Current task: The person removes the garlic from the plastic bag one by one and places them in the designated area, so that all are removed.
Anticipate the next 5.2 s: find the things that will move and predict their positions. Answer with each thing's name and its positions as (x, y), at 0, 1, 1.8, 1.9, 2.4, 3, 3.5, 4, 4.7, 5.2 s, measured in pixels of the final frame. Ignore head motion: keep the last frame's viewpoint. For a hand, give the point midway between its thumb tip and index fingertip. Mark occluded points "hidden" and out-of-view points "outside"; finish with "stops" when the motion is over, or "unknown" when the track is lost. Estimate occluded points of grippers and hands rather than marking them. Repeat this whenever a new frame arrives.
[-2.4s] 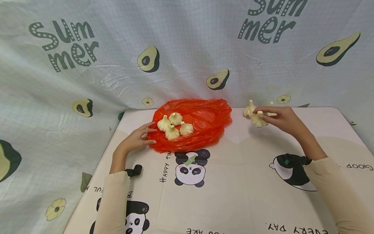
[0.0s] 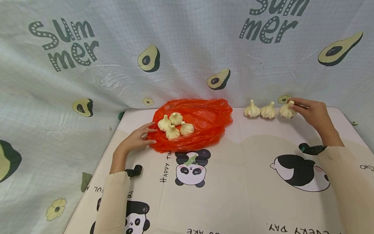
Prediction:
right hand: (288, 104) (281, 104) (279, 99) (278, 99) (264, 100) (247, 109) (238, 112) (225, 113) (197, 118) (181, 121)

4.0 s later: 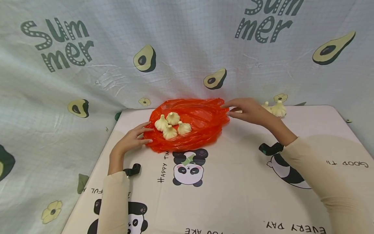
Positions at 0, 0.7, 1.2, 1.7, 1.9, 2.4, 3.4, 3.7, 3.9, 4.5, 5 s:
white garlic bulb: (184, 129) (184, 129) (184, 129) (184, 129) (184, 129) (184, 129) (183, 125) (182, 125) (185, 125) (199, 126) (212, 131)
right hand: (222, 113) (194, 117) (178, 121) (177, 124) (178, 124) (178, 125) (179, 122) (179, 121) (179, 120) (192, 124) (206, 130)

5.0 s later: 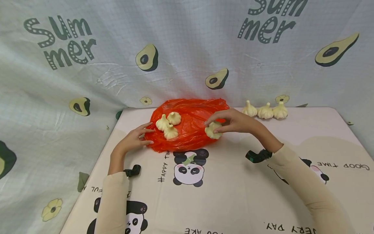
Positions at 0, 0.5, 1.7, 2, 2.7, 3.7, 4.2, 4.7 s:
white garlic bulb: (213, 131) (224, 132) (238, 128) (245, 128) (250, 125) (249, 124) stops
right hand: (208, 130) (218, 132) (233, 127) (239, 125) (245, 120) (243, 119) (243, 117) (243, 116)

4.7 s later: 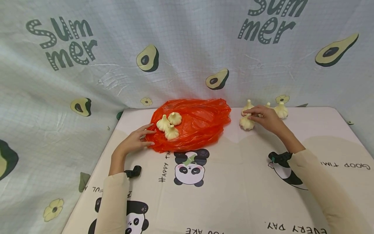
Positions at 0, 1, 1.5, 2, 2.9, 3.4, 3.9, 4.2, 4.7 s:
right hand: (244, 116) (246, 116) (247, 115) (246, 111) (223, 116) (207, 117) (194, 113) (185, 111) (177, 112)

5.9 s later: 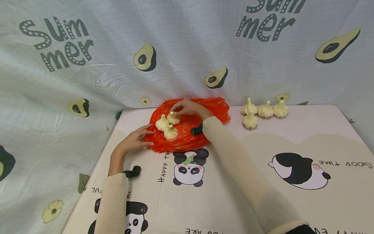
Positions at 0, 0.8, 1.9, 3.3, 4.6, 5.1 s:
white garlic bulb: (174, 118) (173, 116) (196, 127) (228, 135) (247, 130) (253, 129)
right hand: (170, 115) (170, 111) (189, 123) (223, 133) (242, 127) (248, 126)

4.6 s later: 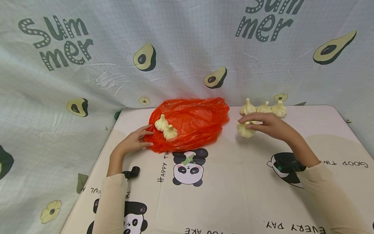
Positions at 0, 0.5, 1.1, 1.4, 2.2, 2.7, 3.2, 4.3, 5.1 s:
white garlic bulb: (246, 129) (252, 129) (263, 126) (268, 124) (271, 123) (269, 124) (268, 124) (266, 124) (264, 124)
right hand: (241, 127) (247, 125) (259, 122) (264, 119) (267, 119) (264, 118) (264, 119) (262, 119) (264, 115)

